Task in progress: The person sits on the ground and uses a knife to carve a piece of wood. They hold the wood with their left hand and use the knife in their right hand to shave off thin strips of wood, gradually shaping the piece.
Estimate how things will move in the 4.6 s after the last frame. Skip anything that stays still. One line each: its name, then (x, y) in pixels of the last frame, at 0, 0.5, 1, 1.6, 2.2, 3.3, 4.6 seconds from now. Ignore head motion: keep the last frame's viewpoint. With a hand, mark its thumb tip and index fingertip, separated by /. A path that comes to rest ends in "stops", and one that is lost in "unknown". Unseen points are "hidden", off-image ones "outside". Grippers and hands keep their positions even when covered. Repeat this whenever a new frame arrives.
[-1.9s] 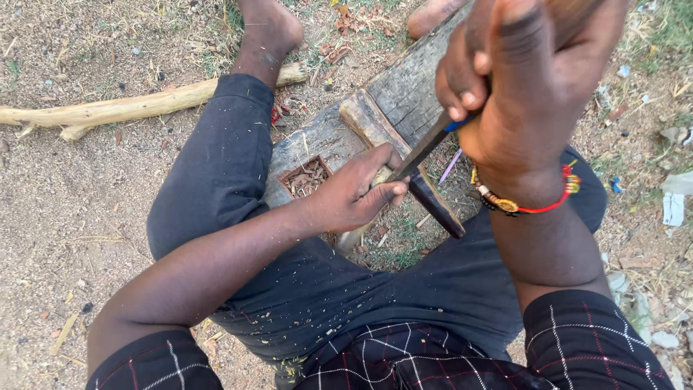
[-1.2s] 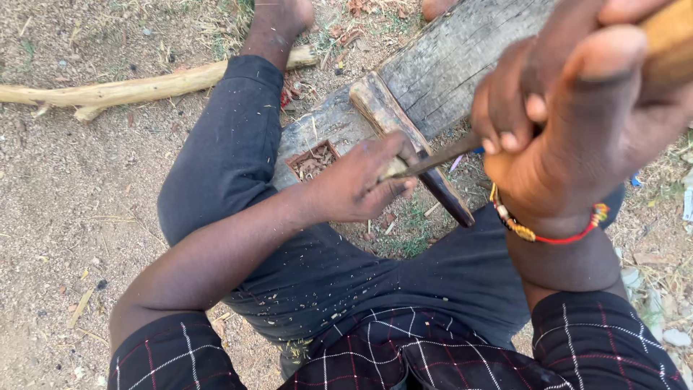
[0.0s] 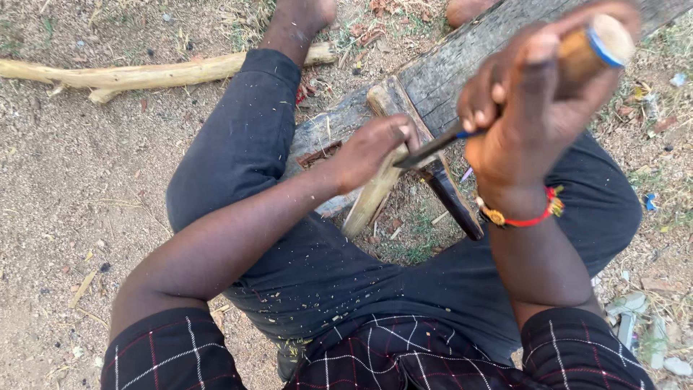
wooden-handled chisel knife with blue band: (493, 114) (489, 93) (458, 112) (457, 115) (490, 140) (508, 25) (477, 59)
short pale carved piece of wood: (376, 190) (373, 188) (370, 189) (369, 189) (365, 162) (337, 129) (348, 124)
left hand: (407, 127)/(409, 157) (401, 110)/(400, 147) (397, 109)/(401, 147) (399, 104)/(409, 140) (362, 70)/(391, 110) (335, 34)/(388, 85) (340, 70)/(400, 102)
right hand: (550, 52)/(570, 39) (545, 21)/outside (491, 52)/(520, 20) (496, 50)/(520, 23) (593, 114)/(554, 121) outside outside/(528, 9)

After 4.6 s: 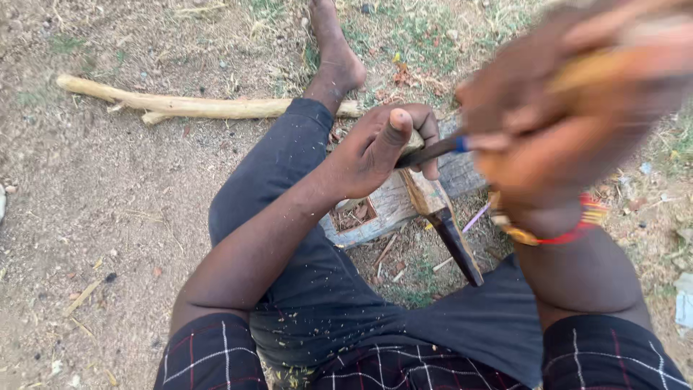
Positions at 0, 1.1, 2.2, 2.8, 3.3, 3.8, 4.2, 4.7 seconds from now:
wooden-handled chisel knife with blue band: (498, 130) (493, 125) (471, 126) (449, 125) (434, 146) (440, 126) (469, 122) (465, 127)
short pale carved piece of wood: (384, 165) (364, 169) (357, 161) stops
left hand: (394, 122)/(424, 155) (386, 96)/(442, 123) (367, 88)/(430, 110) (364, 94)/(422, 109) (358, 89)/(413, 69) (366, 89)/(416, 66) (366, 86)/(416, 64) (359, 96)/(416, 73)
right hand: (641, 103)/(536, 103) (647, 105)/(521, 130) (631, 79)/(526, 110) (608, 56)/(514, 81) (528, 118)/(464, 112) (551, 76)/(481, 88) (617, 72)/(533, 79) (602, 89)/(530, 78)

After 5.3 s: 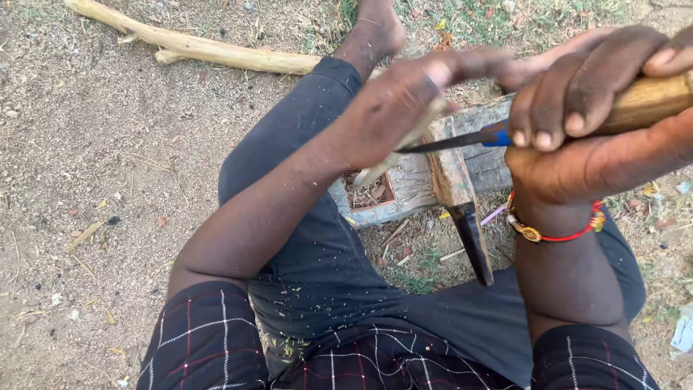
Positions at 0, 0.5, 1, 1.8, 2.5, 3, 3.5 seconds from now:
wooden-handled chisel knife with blue band: (536, 127) (540, 139) (490, 136) (481, 179) (448, 192) (438, 179) (462, 116)
short pale carved piece of wood: (401, 144) (401, 141) (411, 144) (393, 117) (382, 132) (388, 140) (389, 145)
left hand: (440, 71)/(495, 65) (420, 69)/(450, 82) (434, 76)/(448, 111) (375, 60)/(411, 68) (368, 52)/(401, 78) (418, 56)/(419, 70) (420, 71)/(418, 67)
right hand: outside/(584, 127) outside/(576, 153) (646, 128)/(540, 123) (549, 195)/(523, 161) (505, 193)/(459, 168) (485, 170)/(455, 157) (566, 103)/(486, 91)

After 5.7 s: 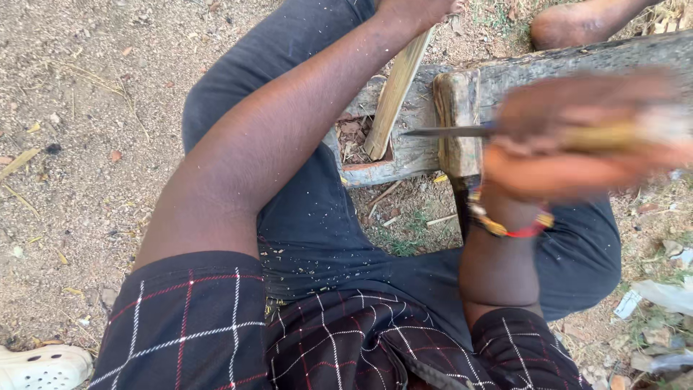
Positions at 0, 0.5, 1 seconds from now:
wooden-handled chisel knife with blue band: (531, 133) (491, 147) (455, 135)
right hand: (635, 137)/(570, 111) (571, 151)/(513, 123) (556, 145)/(512, 123)

